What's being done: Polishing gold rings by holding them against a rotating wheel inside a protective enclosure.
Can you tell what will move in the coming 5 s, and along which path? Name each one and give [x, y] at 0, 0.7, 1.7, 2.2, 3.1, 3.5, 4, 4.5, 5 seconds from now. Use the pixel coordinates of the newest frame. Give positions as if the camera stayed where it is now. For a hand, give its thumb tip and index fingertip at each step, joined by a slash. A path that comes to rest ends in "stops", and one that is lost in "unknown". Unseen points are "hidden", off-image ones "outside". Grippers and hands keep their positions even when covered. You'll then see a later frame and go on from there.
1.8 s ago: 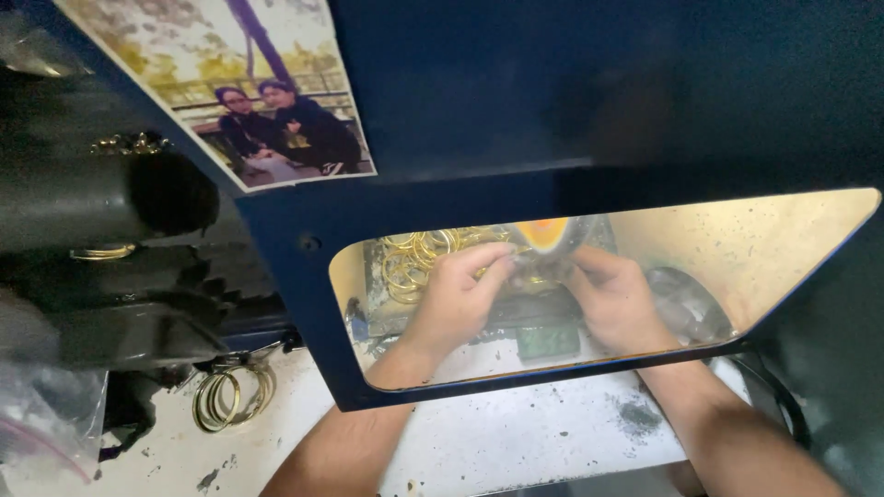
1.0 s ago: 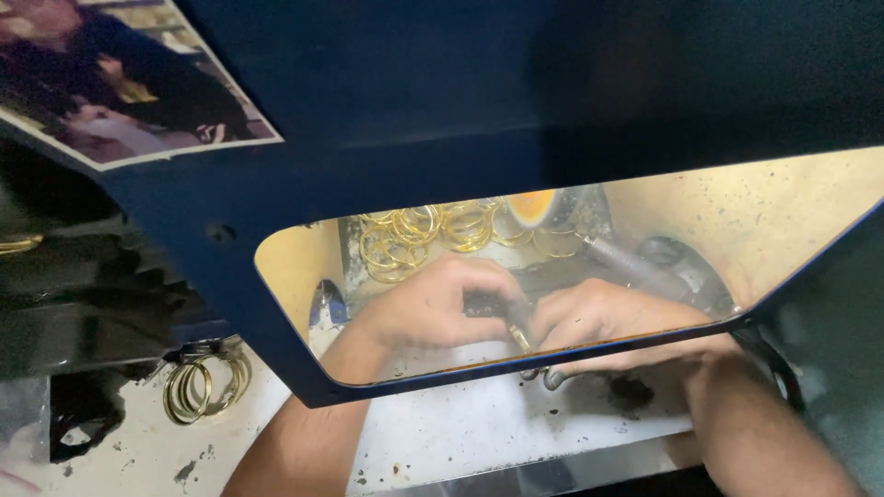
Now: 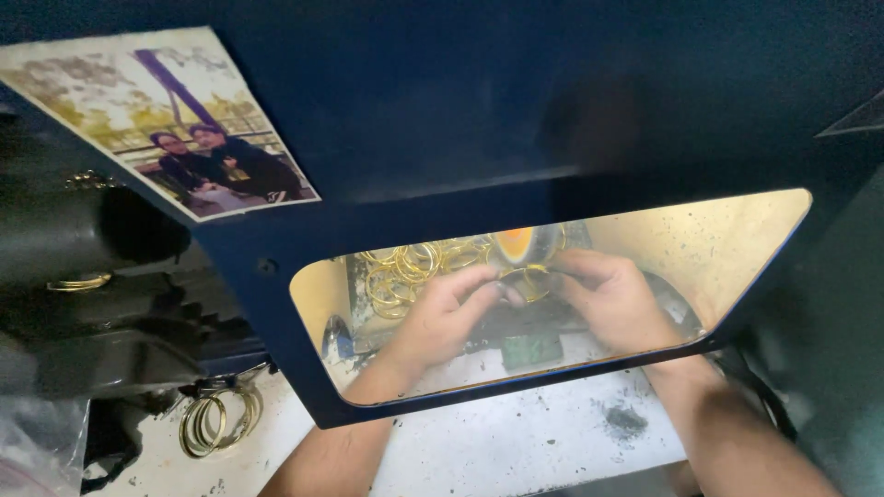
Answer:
gold ring (bangle): [526, 279] [518, 277] [517, 278] [518, 278] [520, 280] [519, 276] [506, 275] [507, 294] [514, 287]
left hand: [503, 282]/[522, 286] [487, 270]/[509, 268] [490, 273]/[494, 266] [492, 272]/[493, 264] [493, 272]/[498, 262] [489, 267]/[493, 257] [477, 265]/[485, 257] [481, 283]/[490, 270] [519, 313]/[509, 277]
right hand: [542, 278]/[528, 261] [532, 266]/[519, 255] [534, 265]/[517, 259] [540, 274]/[525, 266] [545, 275]/[534, 266] [538, 270]/[524, 271] [528, 268]/[514, 270] [531, 312]/[518, 305] [508, 304]/[514, 298]

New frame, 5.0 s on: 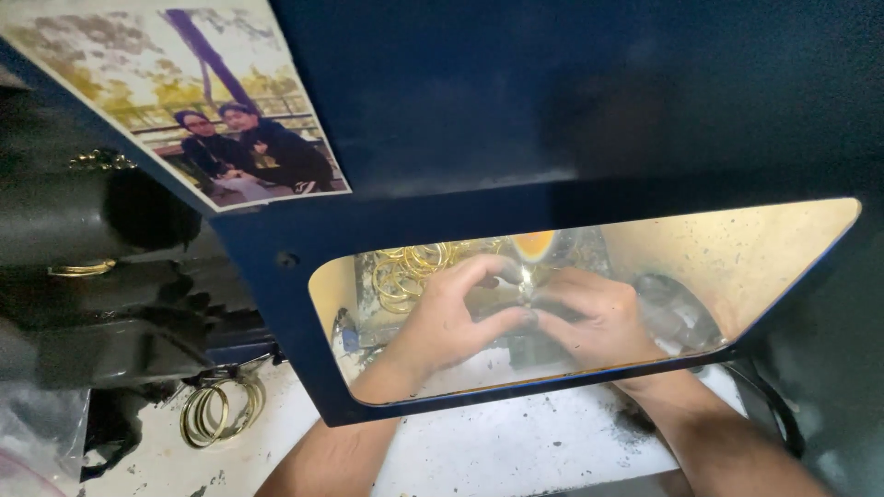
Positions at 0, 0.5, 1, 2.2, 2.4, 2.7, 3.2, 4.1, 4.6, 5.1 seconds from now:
gold ring (bangle): [526, 287] [532, 279] [529, 278] [521, 273] [518, 274] [524, 363] [523, 372] [527, 379] [522, 382] [516, 372]
left hand: [531, 314]/[522, 278] [503, 288]/[508, 278] [505, 274]/[517, 274] [491, 260]/[498, 253] [490, 263]/[500, 256] [517, 358]/[515, 345] [516, 352]/[523, 351] [522, 368]/[540, 318] [515, 361]/[540, 312] [529, 378]/[554, 315]
right hand: [518, 304]/[524, 299] [543, 291]/[551, 283] [547, 282]/[536, 271] [540, 273]/[525, 269] [534, 282]/[523, 284] [562, 402]/[541, 404] [560, 417]/[532, 419] [570, 442]/[593, 425] [564, 439]/[500, 420] [565, 406]/[529, 394]

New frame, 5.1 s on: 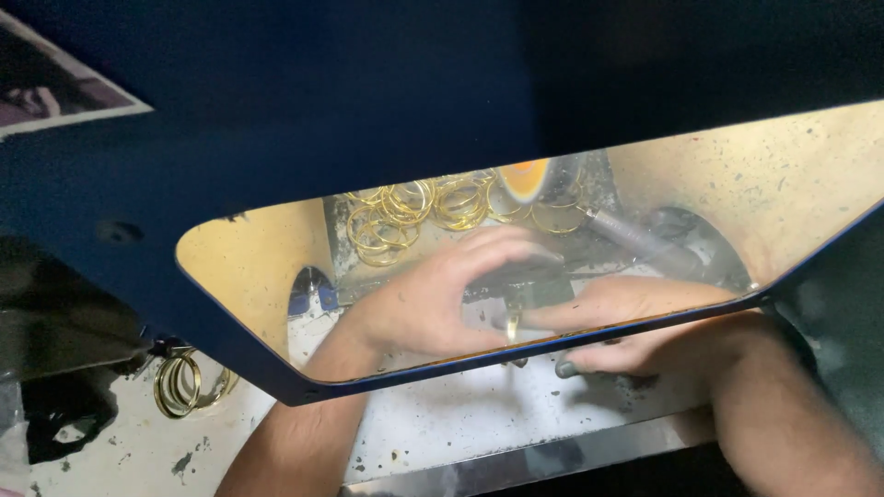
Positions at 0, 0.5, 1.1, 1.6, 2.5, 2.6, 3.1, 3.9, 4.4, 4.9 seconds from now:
gold ring (bangle): [512, 329] [520, 324] [526, 323] [530, 324] [538, 231] [536, 218] [519, 220] [526, 233] stops
left hand: [525, 338]/[554, 265] [513, 321]/[546, 267] [530, 320]/[523, 300] [523, 325]/[511, 310] [510, 240]/[518, 228] [511, 221]/[520, 210] [482, 218]/[495, 203] [508, 253]/[504, 247] [517, 254]/[511, 246] [516, 251]/[510, 245]
right hand: [567, 362]/[528, 348] [565, 386]/[541, 379] [560, 369]/[537, 348] [559, 355]/[537, 344] [554, 240]/[543, 220] [556, 223]/[550, 204] [534, 212]/[521, 212] [525, 233]/[565, 232] stops

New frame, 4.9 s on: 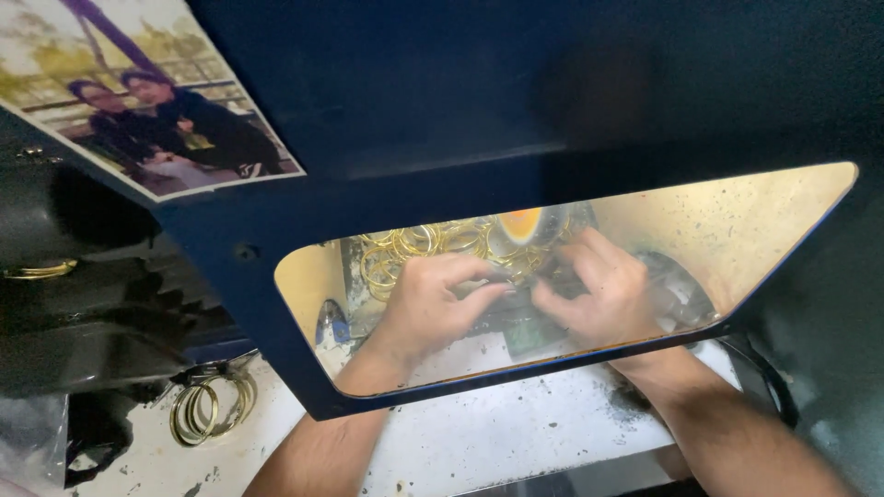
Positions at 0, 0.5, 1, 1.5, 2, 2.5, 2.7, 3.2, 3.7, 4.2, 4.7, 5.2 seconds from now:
left hand: [512, 285]/[507, 280] [512, 286]/[508, 283] [510, 286]/[511, 280] [491, 253]/[489, 231] [503, 277]/[502, 261] [495, 283]/[499, 275] [487, 279]/[493, 269] [512, 294]/[518, 269] [498, 272]/[496, 254] [497, 274]/[505, 261] [499, 272]/[503, 261] [495, 276]/[505, 285]
right hand: [518, 266]/[550, 268] [525, 273]/[553, 268] [524, 277]/[547, 269] [522, 276]/[535, 272] [512, 295]/[521, 290] [518, 299]/[521, 294] [520, 289]/[523, 286] [536, 275]/[539, 259] [508, 282]/[520, 265] [503, 284]/[518, 264] [512, 278]/[509, 264] [521, 275]/[520, 272]

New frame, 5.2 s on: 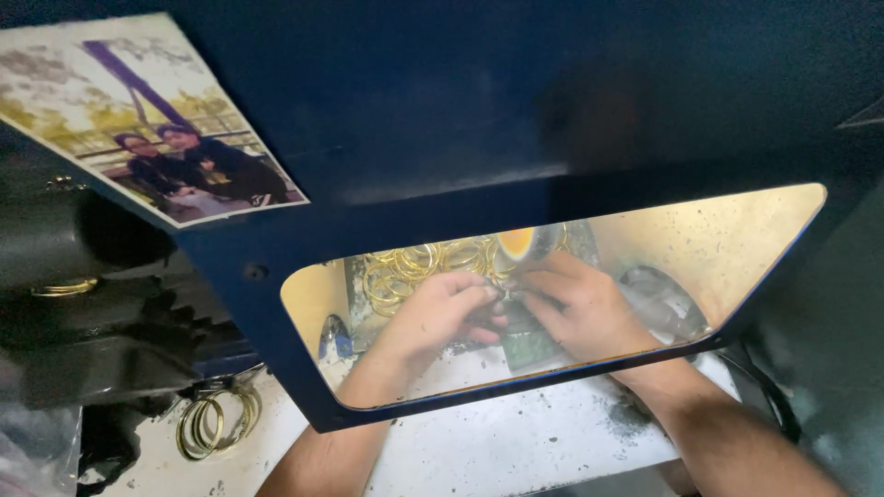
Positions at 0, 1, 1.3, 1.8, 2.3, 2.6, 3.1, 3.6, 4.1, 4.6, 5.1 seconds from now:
gold ring (bangle): [503, 289] [504, 289] [504, 289] [504, 288] [513, 287] [513, 290] [527, 271] [511, 289] [510, 289] [505, 283] [503, 285]
left hand: [493, 290]/[504, 300] [498, 292]/[503, 282] [492, 296]/[502, 291] [491, 296]/[502, 291] [499, 293]/[500, 262] [506, 298]/[505, 284] [504, 264]/[507, 257] [512, 300]/[512, 283] [510, 298]/[505, 291] [496, 287]/[501, 281] [480, 281]/[497, 275]
right hand: [519, 289]/[518, 286] [505, 297]/[520, 294] [510, 292]/[523, 293] [513, 292]/[518, 293] [526, 306]/[524, 291] [526, 300]/[521, 286] [538, 262]/[534, 251] [526, 289]/[528, 289] [519, 293]/[528, 272] [516, 292]/[505, 277] [517, 293]/[511, 274]

